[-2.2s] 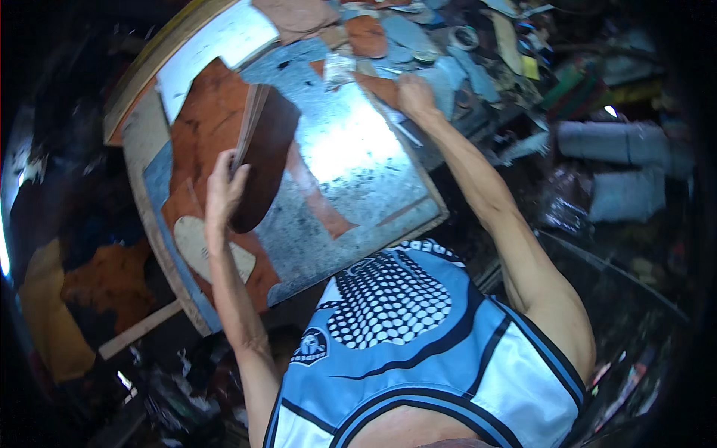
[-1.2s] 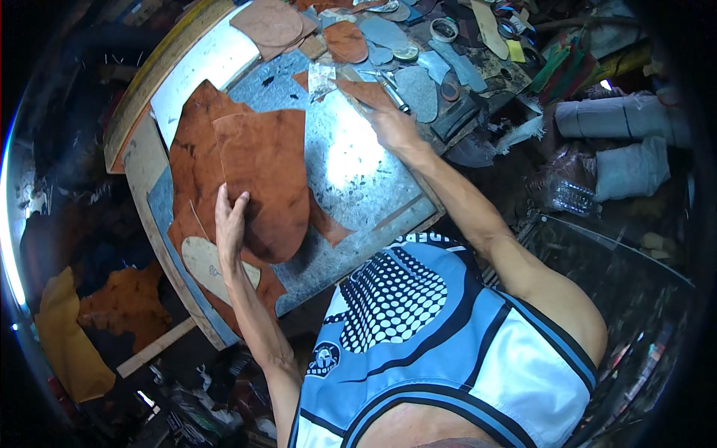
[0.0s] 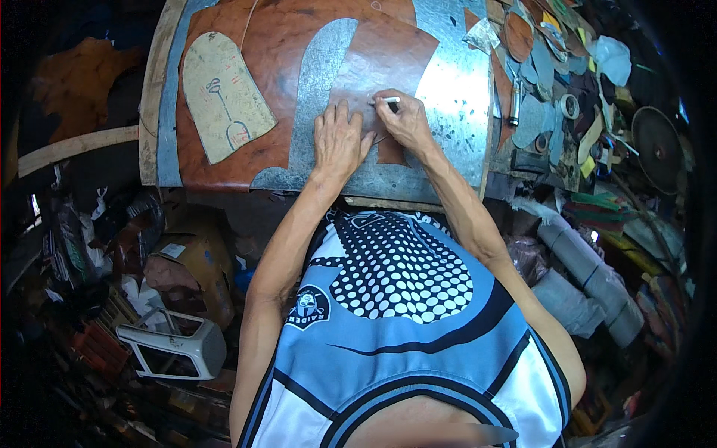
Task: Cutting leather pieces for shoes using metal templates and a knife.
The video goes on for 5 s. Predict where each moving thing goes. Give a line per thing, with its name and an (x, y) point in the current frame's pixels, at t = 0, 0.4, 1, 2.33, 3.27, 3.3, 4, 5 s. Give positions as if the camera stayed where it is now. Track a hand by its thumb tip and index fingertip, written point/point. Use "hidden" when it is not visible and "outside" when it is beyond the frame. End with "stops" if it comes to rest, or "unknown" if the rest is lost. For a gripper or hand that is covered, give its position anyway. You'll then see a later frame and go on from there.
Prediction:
stack of brown cut leather pieces: (379, 78) (382, 74) (385, 77) (387, 80) (376, 61) (373, 62) (384, 76) (384, 76)
beige shoe pattern template: (226, 96) (226, 96) (226, 96) (226, 96) (226, 96) (226, 96) (238, 93) (149, 133)
white marking pen: (385, 101) (459, 116) (393, 109) (396, 109) (428, 94) (424, 88) (463, 125) (422, 88)
left hand: (374, 138)/(360, 116) (380, 136)/(363, 118) (336, 94)/(350, 74) (349, 91)/(356, 65) (372, 119)/(379, 80) (370, 116)/(377, 78) (237, 60)/(220, 24) (171, 185)/(160, 182)
right hand: (381, 101)/(378, 97) (445, 104)/(440, 98) (383, 107)/(381, 103) (387, 104)/(386, 101) (430, 84)/(433, 75) (431, 83)/(434, 74) (460, 117)/(466, 103) (413, 82)/(417, 69)

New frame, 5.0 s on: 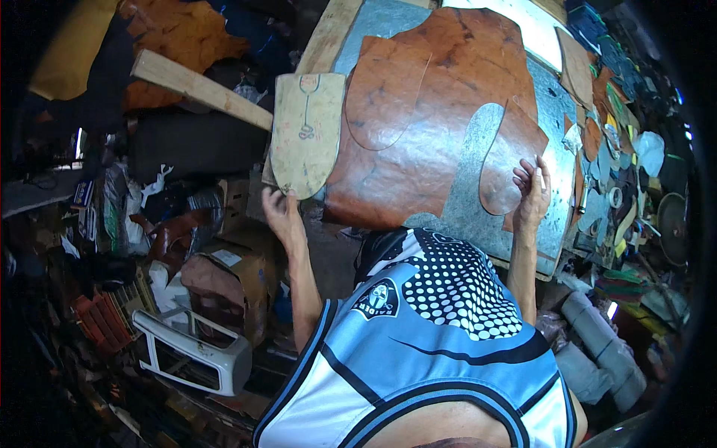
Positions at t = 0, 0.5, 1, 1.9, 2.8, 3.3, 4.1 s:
stack of brown cut leather pieces: (385, 95) (385, 93) (376, 91) (430, 127) (430, 119) (428, 125) (433, 122)
white marking pen: (541, 177) (526, 200) (532, 221) (452, 154) (502, 155) (443, 156) (487, 158)
left hand: (288, 194)/(270, 187) (376, 77)/(352, 55) (361, 65)/(358, 52) (413, 132)/(410, 108) (453, 162)/(440, 133) (401, 118)/(405, 96) (454, 163)/(442, 138)
right hand: (536, 171)/(535, 159) (523, 193)/(521, 179) (532, 211)/(530, 199) (449, 153)/(444, 148) (498, 150)/(494, 142) (442, 155)/(439, 149) (483, 154)/(478, 147)

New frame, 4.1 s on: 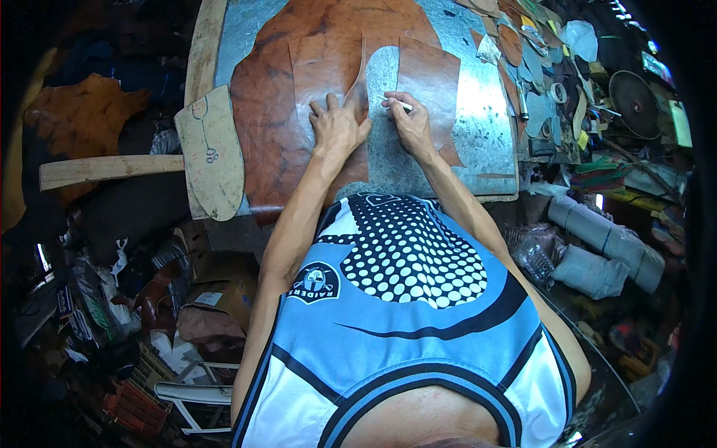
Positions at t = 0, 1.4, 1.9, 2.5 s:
stack of brown cut leather pieces: (428, 92) (424, 95) (418, 95) (389, 74)
stack of brown cut leather pieces: (329, 90) (330, 76) (351, 87) (355, 72)
white marking pen: (399, 103) (435, 102) (452, 96) (420, 73)
left hand: (366, 122)/(345, 102) (314, 94)/(287, 83) (333, 71)/(327, 67) (382, 56)/(372, 36)
right hand: (391, 100)/(385, 96) (427, 100)/(434, 98) (438, 97)/(448, 96) (417, 67)/(409, 66)

